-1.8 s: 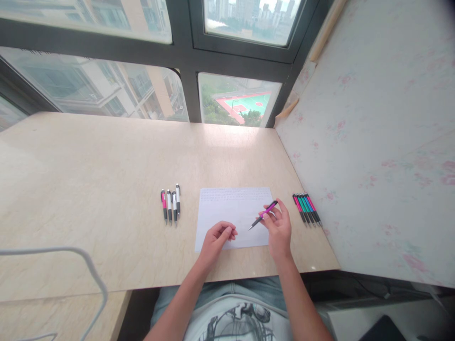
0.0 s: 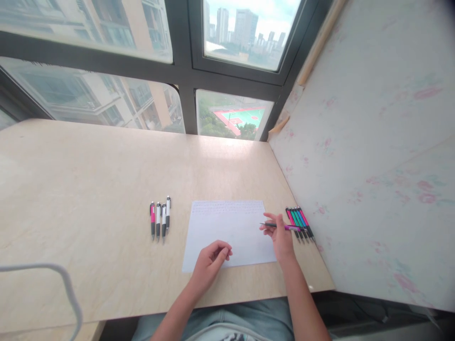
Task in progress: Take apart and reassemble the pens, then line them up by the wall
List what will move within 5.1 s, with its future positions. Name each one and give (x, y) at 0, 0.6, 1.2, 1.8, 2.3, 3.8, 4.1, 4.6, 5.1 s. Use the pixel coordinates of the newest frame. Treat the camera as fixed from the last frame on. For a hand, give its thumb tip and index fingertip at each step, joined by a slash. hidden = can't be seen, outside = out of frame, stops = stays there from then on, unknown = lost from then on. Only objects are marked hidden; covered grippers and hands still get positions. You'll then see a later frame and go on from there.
purple pen with black grip: (280, 226) (276, 215) (275, 212) (274, 213) (276, 212) (236, 247) (236, 247) (233, 243) (289, 232)
left hand: (227, 250)/(231, 254) (223, 259)/(233, 253) (225, 258)/(234, 252) (225, 258)/(233, 251) (225, 258)/(233, 251) (217, 253)/(224, 248) (197, 250)/(202, 251) (211, 250)/(211, 259) (213, 249)/(212, 259)
right hand: (280, 215)/(266, 215) (264, 207)/(263, 215) (264, 205)/(263, 216) (263, 206)/(265, 217) (264, 206)/(266, 217) (271, 217)/(271, 211) (275, 222)/(273, 214) (228, 248)/(223, 253) (290, 217)/(286, 208)

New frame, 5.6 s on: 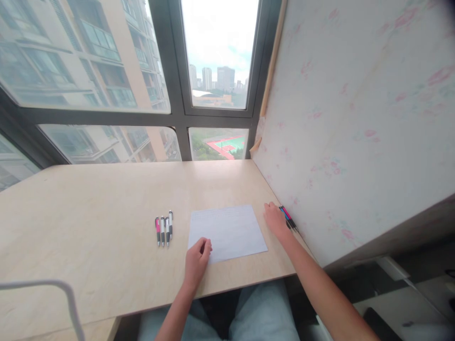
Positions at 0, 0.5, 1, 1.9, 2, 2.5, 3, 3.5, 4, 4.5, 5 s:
white pen (barrel with black clip): (171, 224) (171, 224) (171, 224) (171, 224) (171, 224) (171, 224) (171, 224) (171, 224) (171, 224) (172, 223) (186, 224)
left hand: (210, 242)/(210, 253) (211, 242)/(211, 251) (211, 243)/(211, 252) (211, 243)/(212, 251) (211, 243)/(212, 251) (211, 242)/(211, 252) (210, 243)/(211, 252) (201, 241)/(206, 250) (203, 241)/(208, 247) (175, 229)/(176, 225) (182, 227)/(183, 226)
right hand: (268, 213)/(264, 210) (277, 224)/(276, 222) (273, 225)/(274, 227) (277, 222)/(278, 225) (276, 222)/(277, 223) (276, 220)/(278, 223) (255, 228)/(254, 233) stops

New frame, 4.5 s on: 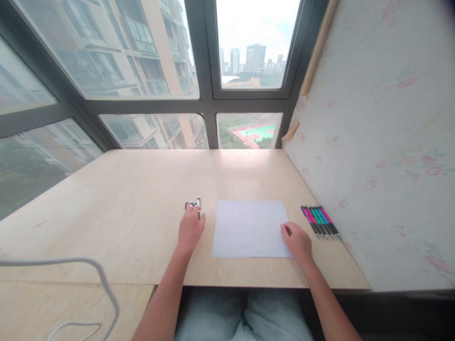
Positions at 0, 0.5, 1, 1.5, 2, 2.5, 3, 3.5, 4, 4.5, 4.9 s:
white pen (barrel with black clip): (199, 208) (211, 209) (232, 215) (238, 214) (238, 220) (237, 217) (238, 221) (235, 219) (235, 219) (231, 214) (227, 215)
left hand: (202, 215)/(202, 211) (208, 213)/(209, 213) (233, 218)/(235, 219) (243, 219)/(243, 216) (246, 222)/(246, 220) (245, 220)/(244, 218) (246, 222)/(246, 222) (243, 220)/(242, 220) (242, 220)/(242, 220) (238, 215)/(238, 216) (233, 215)/(232, 215)
right hand: (284, 227)/(283, 232) (284, 226)/(284, 232) (287, 224)/(285, 226) (256, 223)/(252, 232) (260, 219)/(259, 233) (257, 223)/(257, 229) (259, 222)/(260, 235) (259, 221)/(257, 233) (257, 223)/(255, 229) (258, 224)/(257, 224) (255, 221)/(251, 221)

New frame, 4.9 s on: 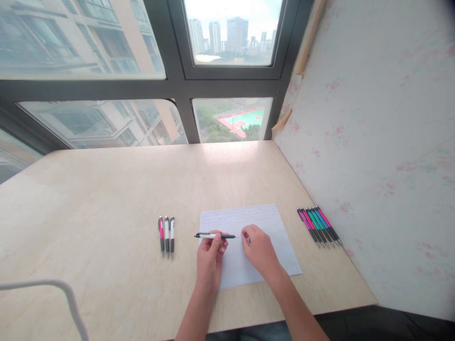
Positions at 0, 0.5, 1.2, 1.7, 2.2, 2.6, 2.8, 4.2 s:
white pen (barrel with black clip): (212, 236) (210, 237) (212, 238) (209, 238) (221, 241) (227, 243) (227, 243) (228, 249)
small silver pen tip: (243, 234) (239, 232) (234, 229) stops
black rubber pen grip: hidden (226, 237) (251, 249) (242, 225) (237, 232) stops
black inner pen tube: hidden hidden (232, 243) (229, 241) (237, 247) (244, 248) (245, 248) (249, 252)
left hand: (219, 236)/(218, 234) (217, 237)/(217, 235) (223, 240)/(223, 238) (219, 239)/(218, 237) (232, 246)/(231, 237) (235, 246)/(235, 243) (235, 247)/(234, 242) (238, 252)/(237, 252)
right hand: (247, 237)/(242, 238) (237, 232)/(235, 229) (253, 251)/(250, 251) (243, 228)/(242, 229) (242, 247)/(240, 258) (250, 245)/(248, 261) (252, 244)/(248, 260) (260, 250)/(257, 268)

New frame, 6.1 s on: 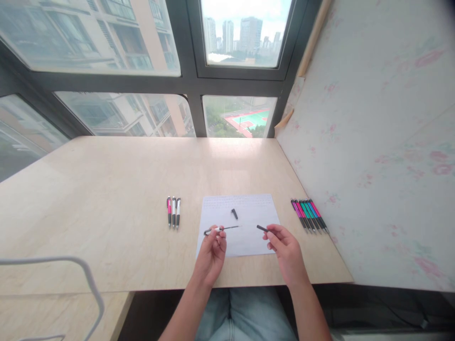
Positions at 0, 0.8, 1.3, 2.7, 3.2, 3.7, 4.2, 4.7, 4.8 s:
white pen (barrel with black clip): (215, 230) (217, 227) (220, 228) (214, 228) (214, 227) (217, 227) (220, 221) (207, 225) (210, 226)
black inner pen tube: (263, 229) (237, 211) stops
thin pen ink refill: (230, 227) (237, 227) (239, 230) (235, 233) (256, 221) (240, 217) stops
left hand: (218, 230)/(217, 229) (221, 228)/(221, 227) (226, 228)/(226, 226) (223, 228)/(225, 227) (223, 226)/(222, 223) (226, 229)/(225, 228) (231, 226)/(227, 224) (216, 225)/(215, 225) (220, 226)/(219, 227)
right hand: (270, 233)/(268, 229) (241, 215)/(243, 215) (246, 228)/(247, 236) (243, 235)/(240, 240) (262, 227)/(259, 229) (237, 226)/(231, 231) (234, 227)/(232, 227) (246, 210)/(243, 212) (246, 215)/(241, 217)

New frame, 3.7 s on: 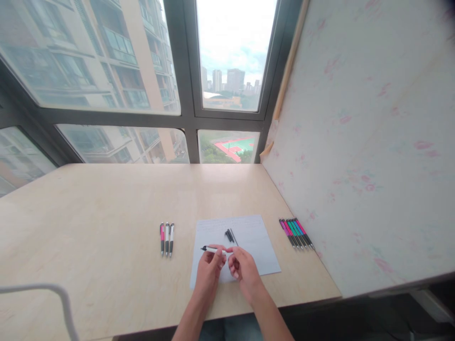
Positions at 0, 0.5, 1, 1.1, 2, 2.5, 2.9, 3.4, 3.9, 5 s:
white pen (barrel with black clip): (214, 249) (217, 243) (204, 249) (207, 249) (263, 232) (255, 235) (240, 237) stops
left hand: (223, 250)/(222, 251) (227, 247)/(223, 246) (213, 248)/(212, 248) (217, 248)/(216, 250) (230, 255)/(229, 253) (223, 259)/(225, 259) (223, 259)/(225, 260) (223, 259)/(225, 259) (222, 258)/(225, 260) (228, 274)/(228, 288)
right hand: (233, 248)/(227, 254) (231, 249)/(227, 250) (241, 232)/(237, 234) (241, 236)/(236, 239) (259, 235)/(259, 232) (258, 239)/(256, 236) (249, 237)/(247, 238) (249, 246)/(248, 240) (247, 238)/(245, 240) (241, 272)/(247, 293)

